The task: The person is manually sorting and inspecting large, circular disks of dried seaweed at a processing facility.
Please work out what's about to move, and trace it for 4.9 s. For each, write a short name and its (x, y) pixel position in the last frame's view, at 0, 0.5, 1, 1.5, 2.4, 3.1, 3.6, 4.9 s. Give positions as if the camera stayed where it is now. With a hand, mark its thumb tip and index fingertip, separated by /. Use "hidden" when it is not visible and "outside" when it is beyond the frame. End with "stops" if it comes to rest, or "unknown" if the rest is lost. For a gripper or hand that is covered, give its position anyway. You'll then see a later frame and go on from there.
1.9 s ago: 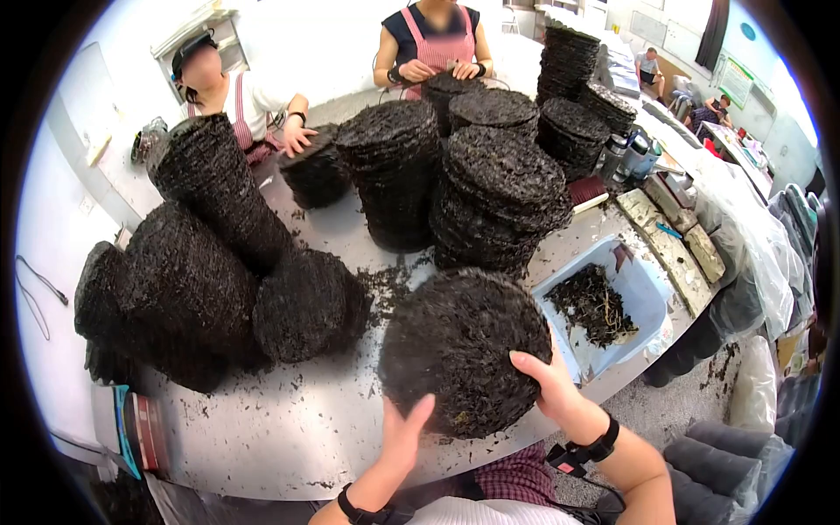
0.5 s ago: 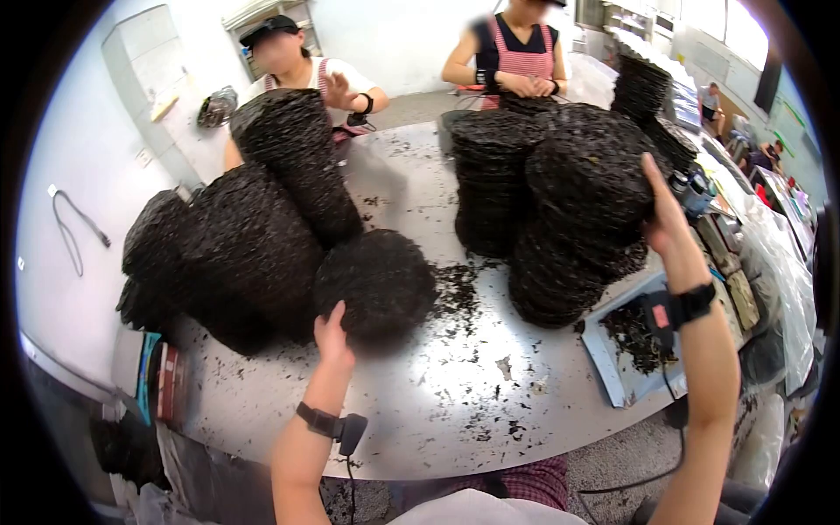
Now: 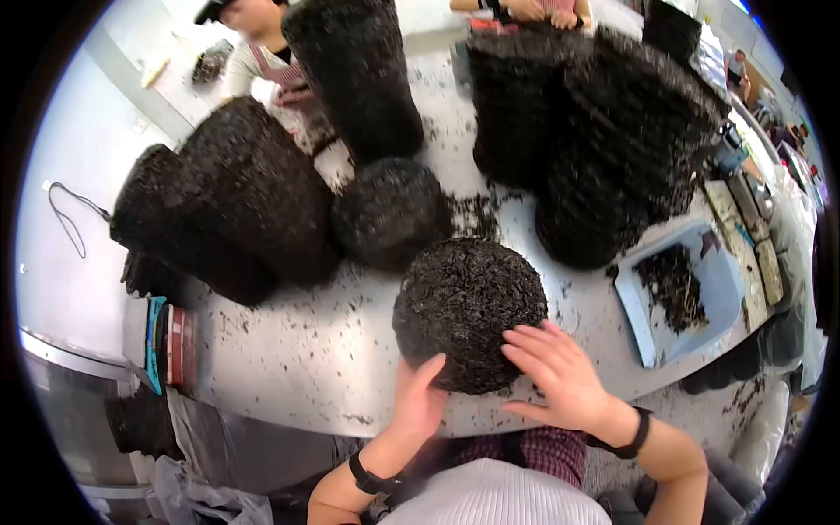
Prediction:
dried seaweed disk: (470, 315) (472, 344) (480, 345) (481, 353) (449, 350) (442, 338) (512, 318) hidden
bunch of dried seaweed disks: (391, 214) (391, 214) (391, 214) (391, 214) (391, 214) (391, 214) (392, 213) (423, 329)
left hand: (440, 355)/(433, 326) (450, 393)/(461, 371) (456, 406)/(465, 375) (470, 422)/(463, 392) (470, 420)/(446, 370) (420, 401)/(411, 369) (366, 231)/(333, 241) (433, 398)/(410, 348)
right hand: (513, 404)/(512, 349) (524, 405)/(524, 369) (530, 409)/(541, 366) (541, 382)/(545, 371) (488, 412)/(478, 377) (507, 357)/(503, 340) (528, 398)/(521, 370) (446, 403)/(449, 372)

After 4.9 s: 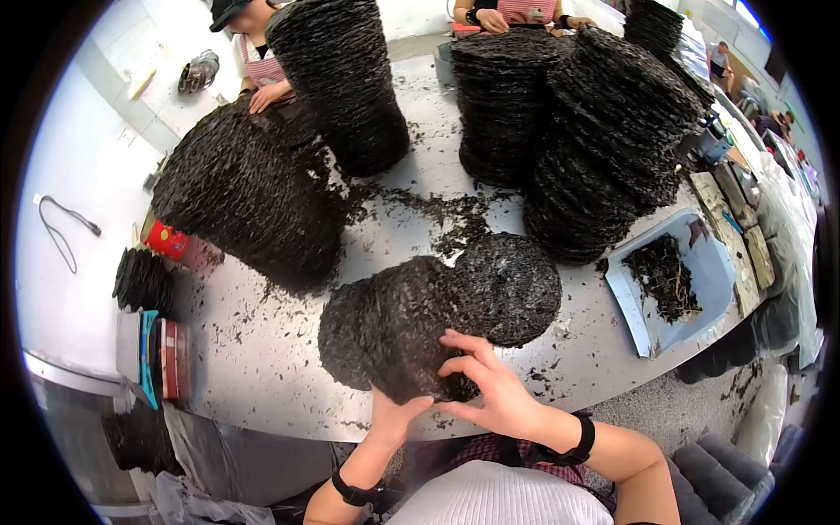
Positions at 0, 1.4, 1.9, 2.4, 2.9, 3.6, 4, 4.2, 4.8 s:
bunch of dried seaweed disks: (417, 331) (395, 358) (394, 363) (403, 370) (410, 371) (410, 368) (400, 369) (406, 370) (427, 378)
dried seaweed disk: hidden hidden hidden hidden (422, 364) (522, 301) hidden hidden hidden
dried seaweed disk: hidden hidden hidden hidden hidden (415, 367) (517, 304) stops
left hand: (432, 399)/(405, 351) (429, 428)/(390, 386) (428, 432)/(389, 391) (436, 439)/(402, 398) (447, 441)/(411, 392) (452, 440)/(418, 394) (441, 445)/(398, 392) (443, 443)/(404, 394) (450, 457)/(424, 410)
right hand: (445, 404)/(446, 372) (535, 347)/(544, 316) (514, 373)/(521, 334) (460, 435)/(457, 404) (461, 436)/(470, 410) (460, 440)/(462, 402) (562, 349)/(561, 330) (529, 373)/(529, 353) (493, 385)/(489, 378)

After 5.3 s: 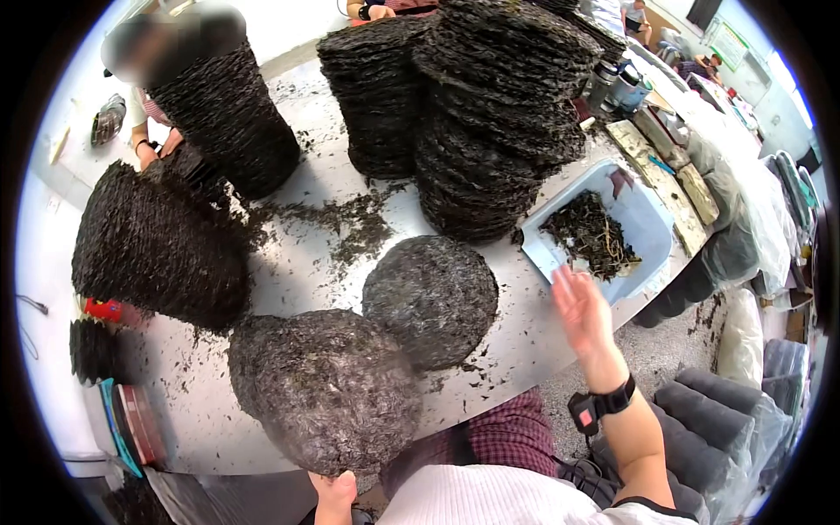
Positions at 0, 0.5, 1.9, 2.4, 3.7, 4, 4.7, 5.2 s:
bunch of dried seaweed disks: (339, 392) (339, 388) (321, 390) (321, 390) (318, 388) (315, 393) (309, 386) (316, 384)
dried seaweed disk: hidden hidden (326, 387) (339, 346) (421, 295) (421, 295) (421, 295) hidden
dried seaweed disk: hidden hidden hidden hidden (320, 385) (315, 380) (375, 325) (424, 291)
left hand: (351, 476)/(318, 422) (364, 467)/(320, 420) (388, 460)/(335, 415) (381, 458)/(333, 417) (385, 458)/(337, 412) (373, 456)/(334, 414) (356, 454)/(319, 426) (360, 455)/(317, 421)
right hand: (580, 277)/(573, 267) (618, 261)/(610, 253) (401, 455)/(387, 414) (434, 412)/(411, 377) (394, 452)/(370, 405) (396, 440)/(370, 406) (445, 380)/(429, 343) (368, 458)/(344, 396)

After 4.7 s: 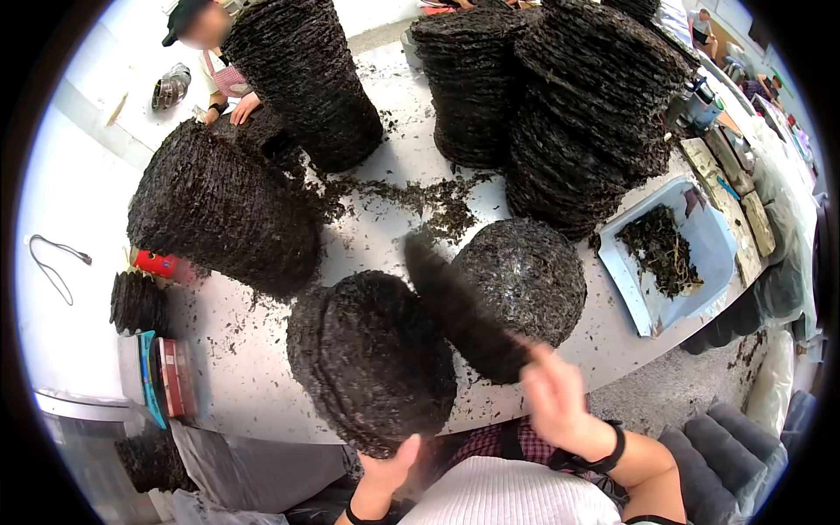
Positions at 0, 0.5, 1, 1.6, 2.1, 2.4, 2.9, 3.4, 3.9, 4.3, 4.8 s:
bunch of dried seaweed disks: (382, 364) (395, 363) (396, 359) (365, 350) (361, 355) (358, 353) (387, 366) (394, 322) (502, 275) (459, 266) (469, 247)
thin stack of dried seaweed disks: (308, 336) (308, 336) (308, 336) (308, 336) (308, 336) (308, 336) (308, 336) (308, 336) (308, 336) (296, 349) (276, 361)
dried seaweed disk: (465, 310) (519, 282) (519, 282) hidden hidden hidden hidden hidden hidden hidden hidden
dried seaweed disk: hidden (400, 353) (402, 351) (519, 280) (518, 280) (579, 224) (522, 282) (522, 282) hidden hidden hidden
left hand: (417, 438)/(384, 405) (424, 439)/(385, 400) (444, 438)/(411, 398) (386, 421)/(352, 391) (385, 422)/(352, 393) (384, 419)/(348, 392) (425, 453)/(391, 403) (431, 387)/(402, 356) (491, 338)/(427, 283) (330, 371)/(283, 357) (333, 389)/(336, 379)
right hand: (525, 372)/(515, 335) (434, 442)/(425, 378) (446, 431)/(435, 368) (578, 319)/(603, 275) (526, 357)/(521, 319) (622, 321)/(624, 285) (449, 431)/(433, 378) (603, 330)/(624, 289) (527, 342)/(560, 283) (479, 344)/(463, 308) (365, 409)/(344, 379)

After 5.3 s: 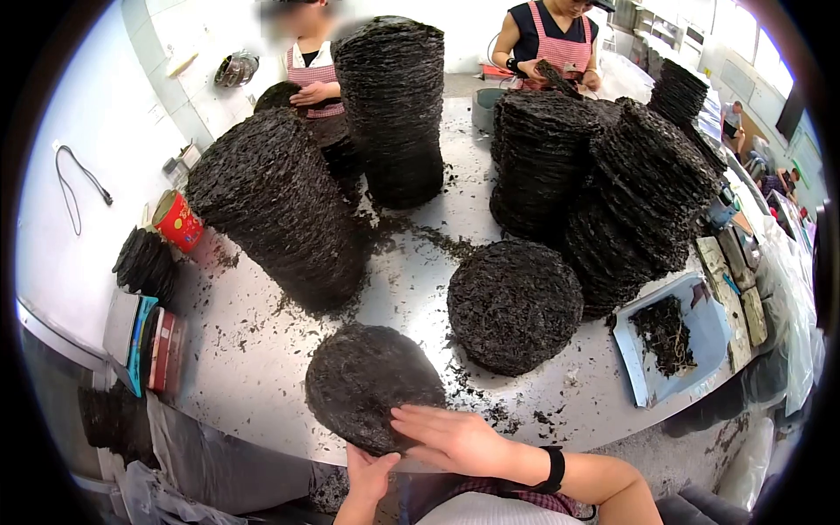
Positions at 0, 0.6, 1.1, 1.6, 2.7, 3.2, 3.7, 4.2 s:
bunch of dried seaweed disks: (514, 306) (514, 306) (514, 306) (514, 306) (514, 306) (514, 306) (510, 300) (483, 235)
thin stack of dried seaweed disks: (374, 388) (404, 387) (428, 386) (411, 387) (383, 371) (468, 316) hidden hidden
dried seaweed disk: hidden hidden hidden (399, 385) (500, 319) (542, 300) hidden hidden
left hand: (401, 454)/(366, 413) (428, 459)/(394, 415) (438, 461)/(405, 413) (436, 459)/(400, 414) (399, 436)/(369, 405) (408, 375)/(383, 343) (485, 320)/(430, 293) (463, 253)/(418, 253)
right hand: (417, 447)/(401, 421) (553, 366)/(567, 333) (460, 451)/(451, 428) (535, 398)/(539, 374) (551, 381)/(547, 364) (600, 348)/(607, 328) (578, 303)/(549, 291) (539, 340)/(527, 339)

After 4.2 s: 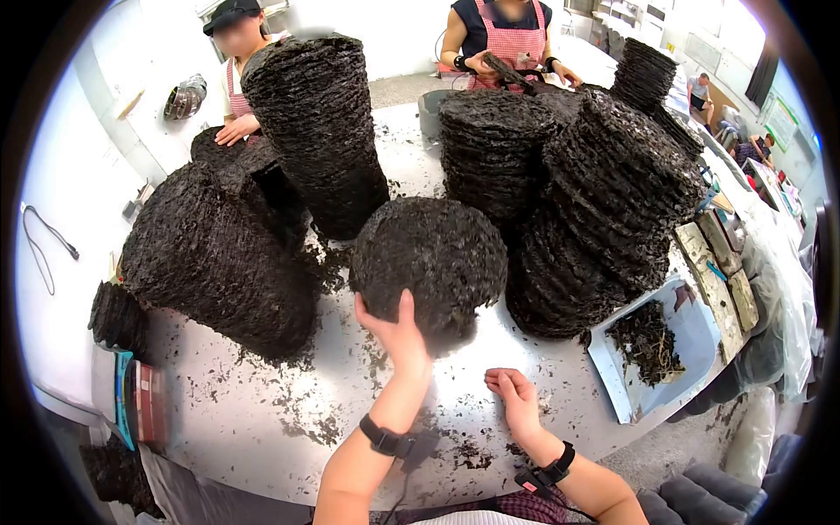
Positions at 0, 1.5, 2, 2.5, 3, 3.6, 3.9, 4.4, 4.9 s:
bunch of dried seaweed disks: (428, 269) (449, 261) stops
thick stack of dried seaweed disks: (197, 239) (216, 226) (286, 211) (372, 389) (387, 414) (417, 437) (389, 442) (397, 444) (390, 445)
dried seaweed disk: hidden hidden hidden hidden hidden (447, 459) (526, 393) (523, 405) hidden
dried seaweed disk: hidden hidden hidden hidden hidden hidden hidden (436, 466) (529, 397)
left hand: (405, 296)/(358, 298) (208, 331)/(209, 320) (175, 309)/(193, 298) (300, 458)/(314, 446) outside/(293, 499) (422, 516)/(390, 466) (409, 524)/(372, 472) (417, 520)/(388, 473) outside/(389, 479)
right hand: (503, 375)/(490, 373) (189, 276)/(171, 194) (277, 319)/(266, 245) (399, 495)/(373, 462) (425, 517)/(438, 476) (472, 518)/(471, 482) (558, 426)/(566, 402) (461, 518)/(459, 481) (491, 493)/(500, 459)

